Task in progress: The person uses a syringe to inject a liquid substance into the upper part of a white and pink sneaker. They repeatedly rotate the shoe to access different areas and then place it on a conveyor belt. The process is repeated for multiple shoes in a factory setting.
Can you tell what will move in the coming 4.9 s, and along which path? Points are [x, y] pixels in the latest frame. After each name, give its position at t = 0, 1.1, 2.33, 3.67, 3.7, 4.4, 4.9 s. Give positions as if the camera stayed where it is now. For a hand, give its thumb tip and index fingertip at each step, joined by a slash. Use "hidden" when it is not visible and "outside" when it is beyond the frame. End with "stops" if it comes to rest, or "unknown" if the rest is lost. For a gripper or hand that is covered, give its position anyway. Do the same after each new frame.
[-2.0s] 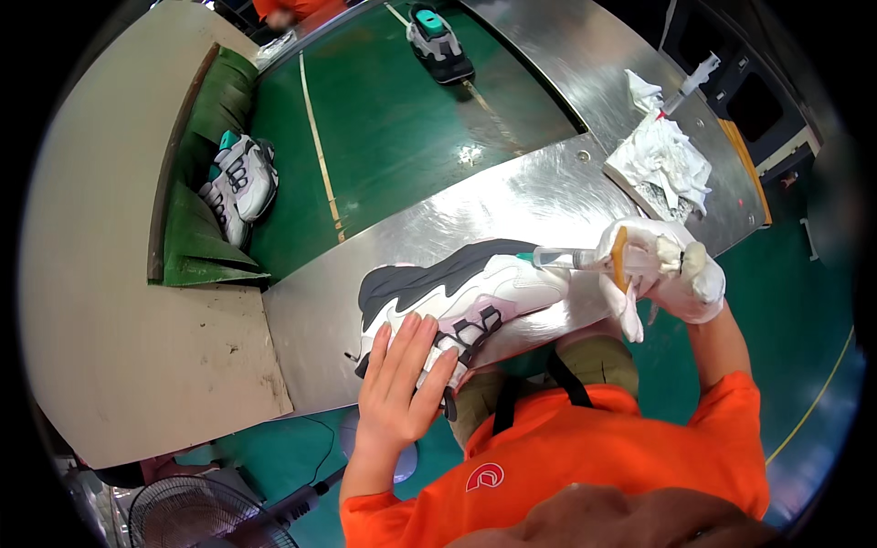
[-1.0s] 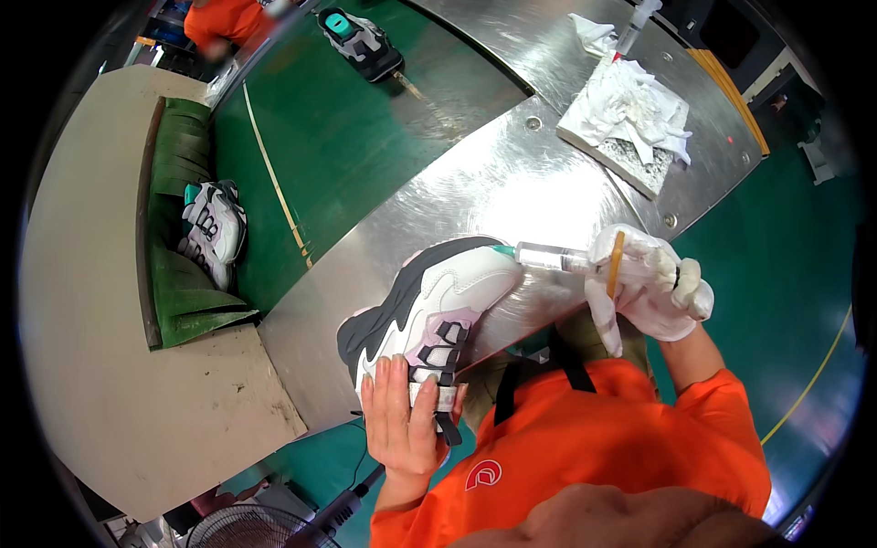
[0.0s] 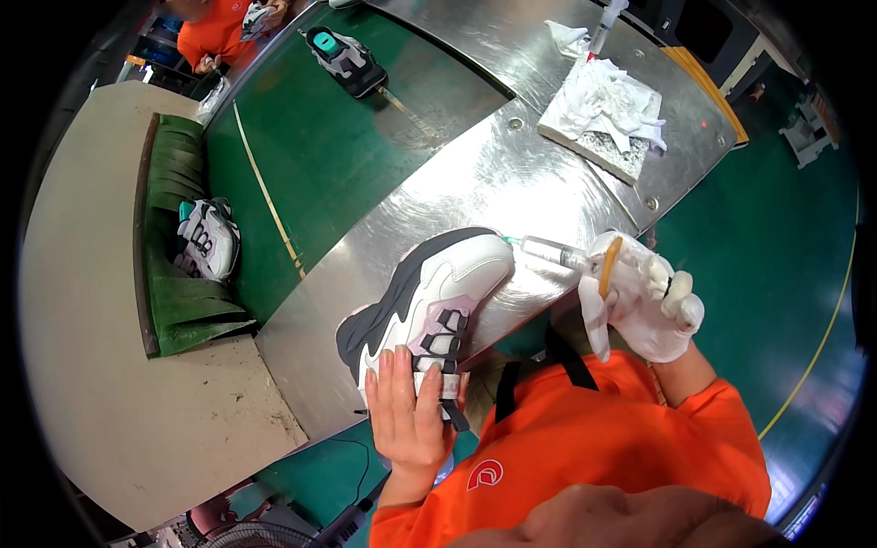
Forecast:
clear syringe with green tip: [565, 256] [523, 244] [524, 227] [393, 223] [397, 222] [437, 222] [560, 125]
white and pink sneaker: [425, 308] [412, 263] [387, 276] [383, 283] [382, 281] [389, 273] [402, 226]
left hand: [456, 375]/[431, 363] [407, 328]/[365, 283] [433, 207]/[432, 181] [273, 263]/[294, 247] [273, 263]/[295, 248] [283, 257]/[304, 246] [306, 197]/[305, 178]
right hand: [690, 313]/[578, 255] [580, 371]/[529, 261] [592, 325]/[528, 249] [448, 225]/[410, 212] [449, 224]/[413, 212] [515, 221]/[451, 204] [586, 198]/[573, 122]

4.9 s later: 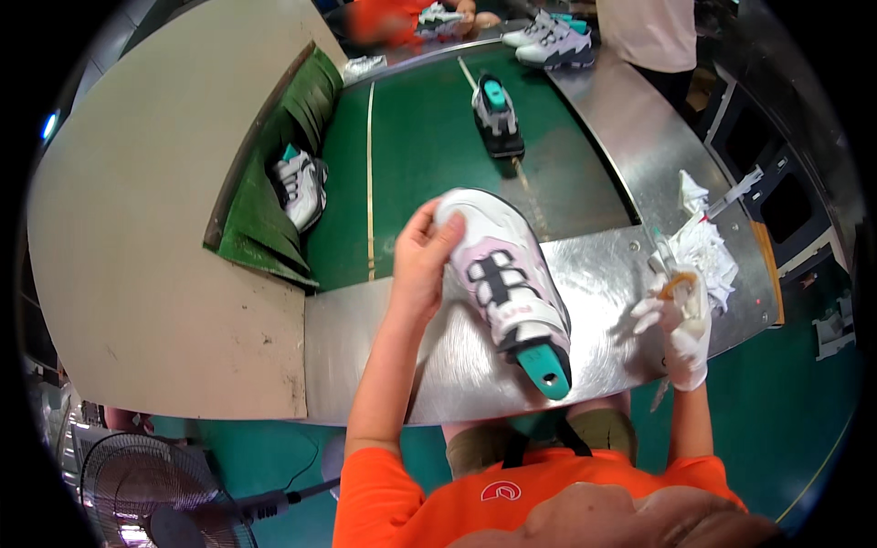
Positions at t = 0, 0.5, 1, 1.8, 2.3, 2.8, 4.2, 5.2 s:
clear syringe with green tip: [669, 267] [685, 318] [690, 310] [681, 297] [665, 344] [636, 349] [654, 341] [659, 359]
white and pink sneaker: [507, 285] [369, 163] [331, 176] stops
white and pink sneaker: [497, 116] [497, 116] [497, 116] [552, 211] [521, 352] [516, 357] stops
left hand: [459, 215]/[456, 198] [317, 168]/[315, 169] [385, 133]/[359, 138] [508, 245]/[526, 211] [479, 408]/[497, 404] [483, 411]/[499, 402] [494, 432]/[511, 416] [491, 431]/[514, 419]
right hand: [666, 328]/[675, 269] [646, 341]/[684, 297] [651, 340]/[688, 290] [650, 334]/[672, 287] [743, 400]/[671, 340] [725, 374]/[637, 345] [733, 379]/[654, 347] [725, 400]/[660, 366]

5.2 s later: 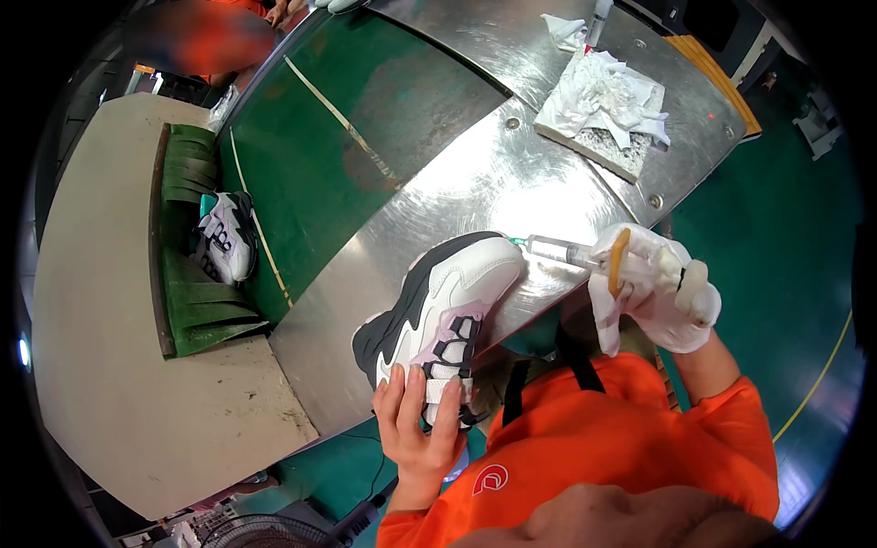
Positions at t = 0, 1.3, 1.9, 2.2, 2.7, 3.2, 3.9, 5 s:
clear syringe with green tip: [573, 255] [533, 252] [529, 252] [534, 247] [388, 254] [373, 233] [434, 230] outside
white and pink sneaker: [438, 312] [423, 249] [410, 269] [401, 281] [385, 310] [377, 294] [397, 284] [543, 250]
left hand: [449, 392]/[451, 380] [390, 324]/[367, 261] [468, 213]/[474, 202] [444, 207]/[446, 194] [288, 276]/[289, 228] [271, 265]/[283, 233] [288, 259]/[313, 247] [547, 176]/[397, 101]
right hand: [697, 283]/[589, 257] [571, 362]/[530, 270] [573, 357]/[531, 269] [611, 372]/[544, 270] [552, 351]/[417, 238] [468, 271]/[400, 225] [485, 230]/[452, 219] [436, 67]/outside

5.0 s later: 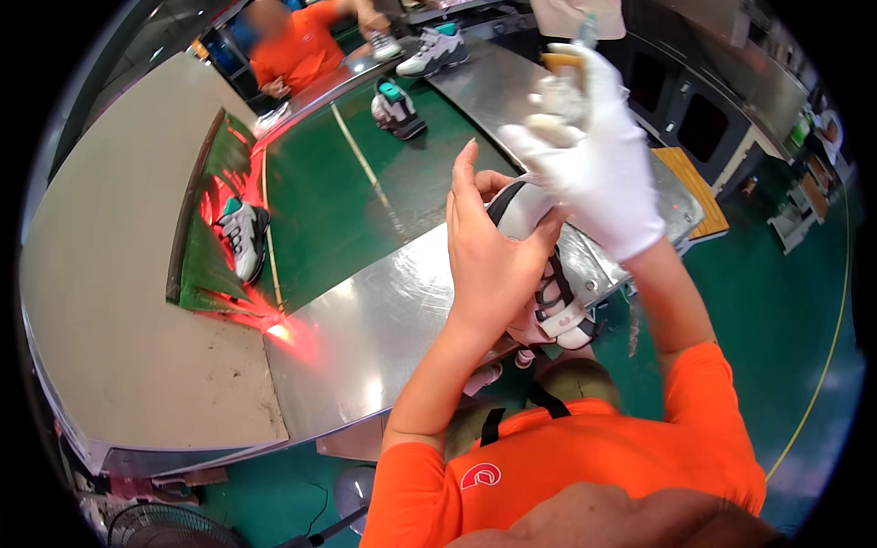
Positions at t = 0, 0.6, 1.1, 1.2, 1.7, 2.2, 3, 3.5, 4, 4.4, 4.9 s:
clear syringe with green tip: [578, 62] [617, 129] [612, 190] [614, 199] [606, 218] [597, 229] [592, 236] [595, 235] [603, 224] [567, 221] [574, 238]
white and pink sneaker: [545, 267] [503, 278] [543, 263] [548, 260] [488, 256] [425, 281] [423, 276] [439, 285] stops
crumpled white cloth: [591, 186] [591, 186] [591, 186] [591, 186] [591, 186] [591, 186] [591, 186] [591, 186] [591, 186] [544, 206] [545, 209]
stained white rectangular pad: [577, 210] [577, 210] [577, 210] [577, 210] [577, 210] [577, 210] [577, 210] [577, 210] [577, 210] [515, 220] [518, 227]
clear syringe with red tip: [609, 121] [609, 121] [609, 121] [609, 121] [609, 121] [609, 121] [609, 121] [609, 121] [609, 121] [616, 168] [659, 174]
left hand: [554, 219]/[474, 150] [512, 229]/[480, 178] [554, 206]/[522, 164] [561, 204]/[530, 162] [490, 194]/[471, 161] [367, 230]/[372, 199] [342, 223]/[381, 214] [360, 221]/[396, 215] [366, 219]/[397, 214] [371, 218]/[393, 213] [373, 223]/[393, 211]
right hand: [514, 133]/[547, 59] [573, 172]/[601, 131] [578, 235]/[602, 184] [585, 236]/[608, 188] [580, 254]/[596, 210] [572, 265]/[583, 221] [564, 271]/[580, 229] [570, 269]/[585, 228] [582, 256]/[594, 217] [595, 256]/[576, 212] [572, 287]/[570, 241]

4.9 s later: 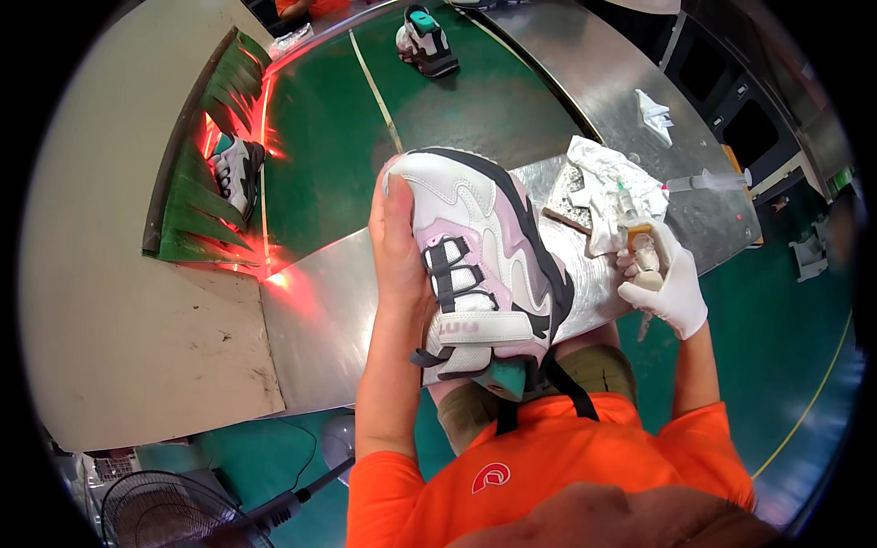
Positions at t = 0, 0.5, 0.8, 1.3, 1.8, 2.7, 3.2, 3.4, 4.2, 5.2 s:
clear syringe with green tip: [634, 226] [672, 213] [667, 245] [571, 178] [567, 188] [568, 222] [574, 228] [605, 209] [648, 179] [541, 81]
crumpled white cloth: [617, 189] [655, 171] [660, 179] stops
stained white rectangular pad: [578, 203] [625, 174] stops
left hand: [393, 174]/[420, 158] [400, 166]/[421, 152] [405, 168]/[424, 151] [406, 169]/[428, 153] [408, 165]/[433, 155] [394, 165]/[419, 162] [392, 163]/[418, 161] [398, 164]/[417, 162] [388, 177]/[438, 176] [392, 169]/[415, 164]
right hand: [624, 285]/[628, 228] [652, 261]/[665, 208] [654, 298]/[658, 242] [701, 221]/[584, 176] [683, 280]/[585, 181] [639, 305]/[579, 216] [655, 292]/[592, 220] [690, 293]/[608, 205] [609, 237]/[637, 172] [517, 151]/[522, 96]

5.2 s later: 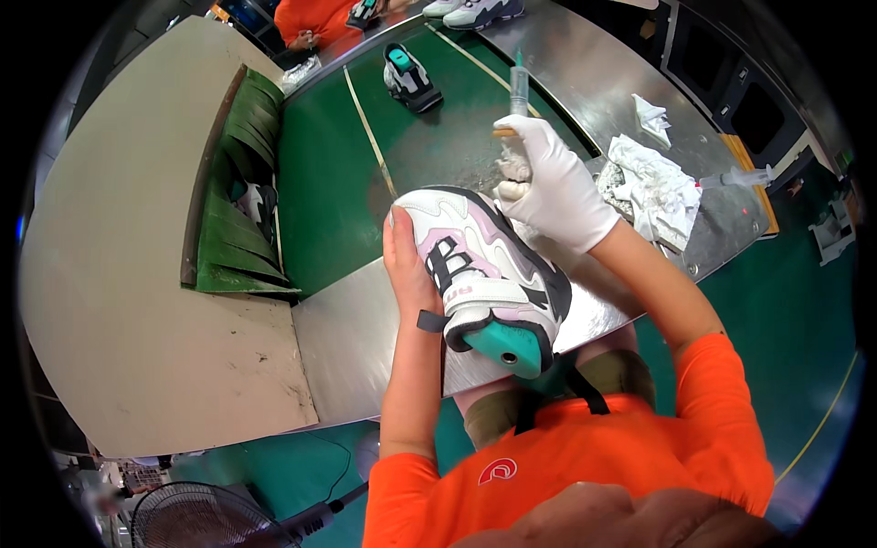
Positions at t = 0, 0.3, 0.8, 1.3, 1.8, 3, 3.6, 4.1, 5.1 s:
clear syringe with green tip: [518, 110] [546, 102] [440, 65] [653, 212] [655, 227] [649, 201] [664, 259] [495, 279] [502, 272]
white and pink sneaker: [482, 277] [482, 276] [487, 280] [341, 188] [315, 188] [294, 213] stops
white and pink sneaker: [410, 78] [410, 78] [410, 78] [410, 78] [410, 78] [469, 228] [473, 324] [440, 331] [451, 326]
left hand: [396, 206]/[418, 198] [391, 209]/[430, 202] [404, 210]/[418, 198] [273, 205]/[290, 202] [301, 181]/[285, 186] [483, 271]/[493, 239] [473, 383]/[487, 370] [476, 382]/[487, 375] [470, 377]/[484, 372]
right hand: [505, 179]/[502, 128] [513, 172]/[522, 119] [438, 134]/[433, 92] [621, 249]/[642, 192] [622, 266]/[648, 214] [639, 223]/[655, 187] [669, 295]/[653, 249] [574, 266]/[522, 247] [561, 252]/[539, 252]

